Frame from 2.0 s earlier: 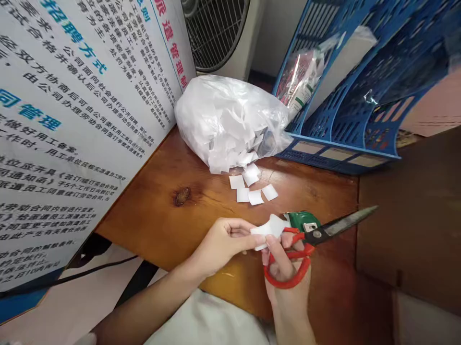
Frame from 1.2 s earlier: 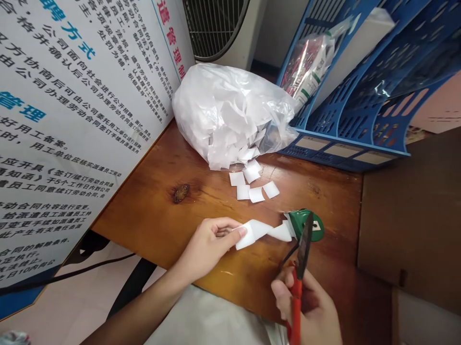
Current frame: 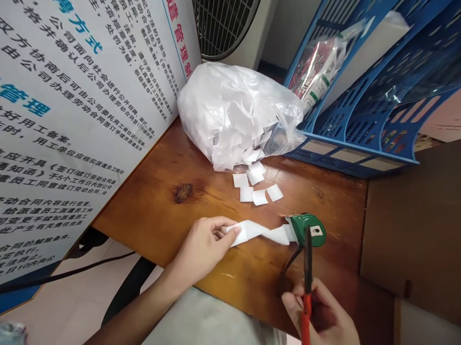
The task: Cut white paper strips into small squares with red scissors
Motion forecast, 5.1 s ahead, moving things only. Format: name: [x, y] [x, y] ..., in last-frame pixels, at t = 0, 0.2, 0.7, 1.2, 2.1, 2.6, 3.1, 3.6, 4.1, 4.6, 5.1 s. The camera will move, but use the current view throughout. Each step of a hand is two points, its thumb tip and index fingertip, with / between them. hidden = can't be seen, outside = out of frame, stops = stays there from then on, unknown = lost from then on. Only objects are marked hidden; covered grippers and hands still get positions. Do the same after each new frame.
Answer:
red-handled scissors: [308, 289] [307, 290] [330, 232] [331, 231] [358, 215] [290, 223] [313, 234] stops
green tape measure: [309, 230] [307, 229] [308, 230] [311, 227] [339, 213] [356, 223] [356, 223] [356, 223] [356, 223] [328, 214] [339, 214]
white paper strip: [259, 231] [262, 232] [276, 230] [258, 228] [257, 232] [262, 235] [291, 275] [310, 269] [291, 245] [275, 209] [287, 207]
left hand: [242, 229]/[243, 231] [247, 230]/[248, 227] [275, 227]/[275, 225] [238, 222]/[241, 219] [240, 232]/[247, 237] [249, 226]/[255, 227] [258, 284]/[284, 299] [263, 253]/[262, 260] [251, 232]/[249, 237] [251, 206]/[249, 205] [266, 206]/[264, 207]
right hand: [280, 290]/[292, 298] [276, 283]/[290, 298] [305, 236]/[324, 250] [303, 231]/[320, 247] [327, 220]/[349, 233] [285, 236]/[293, 228] unknown

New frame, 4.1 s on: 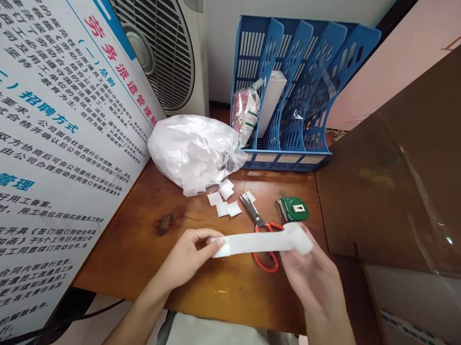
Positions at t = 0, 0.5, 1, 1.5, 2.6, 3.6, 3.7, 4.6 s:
green tape measure: [295, 209] [285, 209] [293, 206] [296, 205] hidden [302, 197] [298, 198] [291, 196]
white paper strip: [261, 242] [247, 216] [256, 212] stops
left hand: [226, 241]/[228, 247] [223, 219]/[225, 219] [236, 215]/[237, 217] [234, 213]/[236, 214] [237, 216]/[239, 217] stops
right hand: [298, 232]/[293, 224] [281, 207]/[279, 202] [287, 202]/[288, 197] [289, 206]/[282, 207] [290, 214]/[288, 205] [292, 203]/[290, 194] [291, 205]/[285, 199] [287, 202]/[280, 184]

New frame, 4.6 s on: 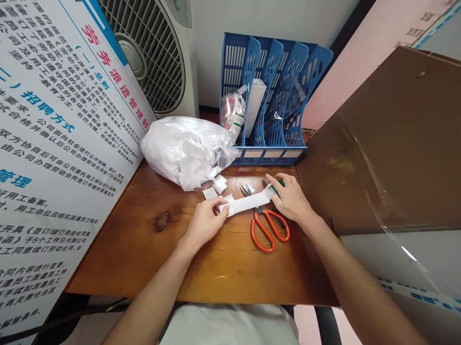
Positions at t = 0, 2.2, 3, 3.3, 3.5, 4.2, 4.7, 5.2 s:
red-handled scissors: [260, 212] [253, 242] [251, 239] [251, 240] [251, 240] [253, 245] [264, 240] [296, 235]
white paper strip: [249, 202] [252, 209] [252, 209] [253, 210] [252, 209] [252, 208] [269, 187] [269, 187]
small white paper square: hidden hidden hidden hidden hidden hidden [227, 218] [226, 199]
left hand: [229, 207]/[231, 207] [230, 215]/[233, 219] [232, 212]/[234, 218] [232, 213]/[234, 219] [232, 213]/[234, 220] [233, 213]/[235, 220] [225, 203]/[225, 203] [254, 190]/[253, 193]
right hand: [274, 192]/[268, 176] [251, 258]/[258, 277] [249, 253]/[256, 274] [249, 254]/[256, 275] [249, 256]/[256, 276] [247, 262]/[261, 282] [257, 253]/[266, 273] [284, 246]/[283, 260]

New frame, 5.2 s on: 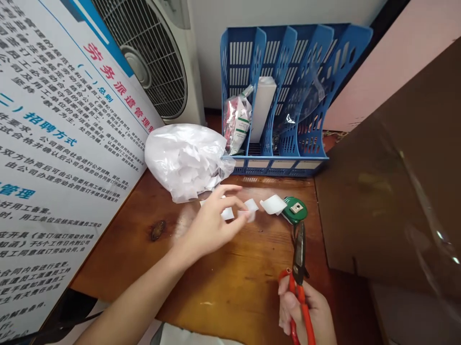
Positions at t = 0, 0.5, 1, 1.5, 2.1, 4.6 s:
red-handled scissors: [298, 276] [306, 276] [281, 240] [307, 258] [297, 252] hidden
white paper strip: [273, 204] [266, 221] [248, 249] [260, 251] [255, 240] [239, 257]
left hand: [248, 212]/[248, 214] [263, 225]/[258, 230] [242, 261]/[238, 266] [247, 264]/[242, 265] [251, 256]/[246, 243] [228, 260]/[230, 262]
right hand: [282, 286]/[281, 300] [285, 278]/[282, 289] [249, 249]/[263, 257] [269, 248]/[283, 263] [259, 249]/[274, 261] unknown

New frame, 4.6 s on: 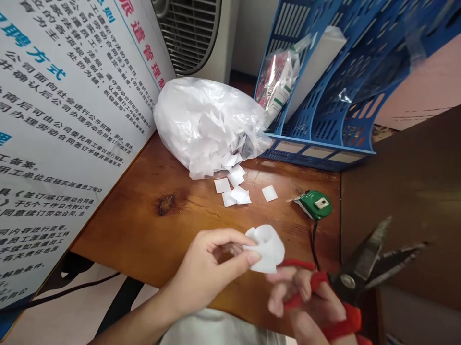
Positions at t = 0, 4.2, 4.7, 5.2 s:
white paper strip: [265, 248] [252, 250] [249, 248] [241, 224]
left hand: [257, 252]/[256, 254] [249, 253]/[252, 250] [246, 249]/[249, 250] [236, 224]/[241, 224]

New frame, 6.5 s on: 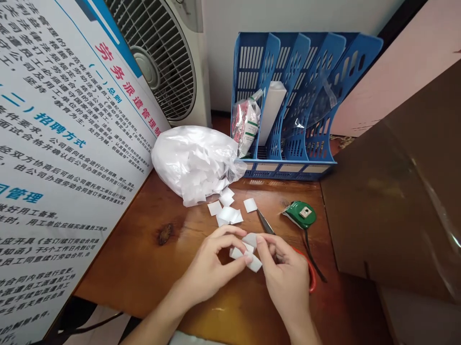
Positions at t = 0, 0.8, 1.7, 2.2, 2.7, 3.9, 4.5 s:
red-handled scissors: [269, 230] [269, 230] [269, 230] [269, 230] [269, 230] [269, 230] [272, 245]
white paper strip: [249, 251] [270, 258] [271, 256] [269, 258] [267, 252] [259, 254] [234, 250]
left hand: [251, 259]/[250, 259] [267, 300]/[261, 292] [261, 276]/[259, 278] [259, 269]/[254, 266] [262, 268]/[258, 253] [256, 260]/[259, 261] [228, 251]/[230, 258]
right hand: [259, 239]/[256, 243] [273, 254]/[286, 249] [276, 279]/[283, 263] [279, 248]/[280, 235] [271, 250]/[277, 230] [261, 254]/[273, 237] [282, 260]/[288, 251]

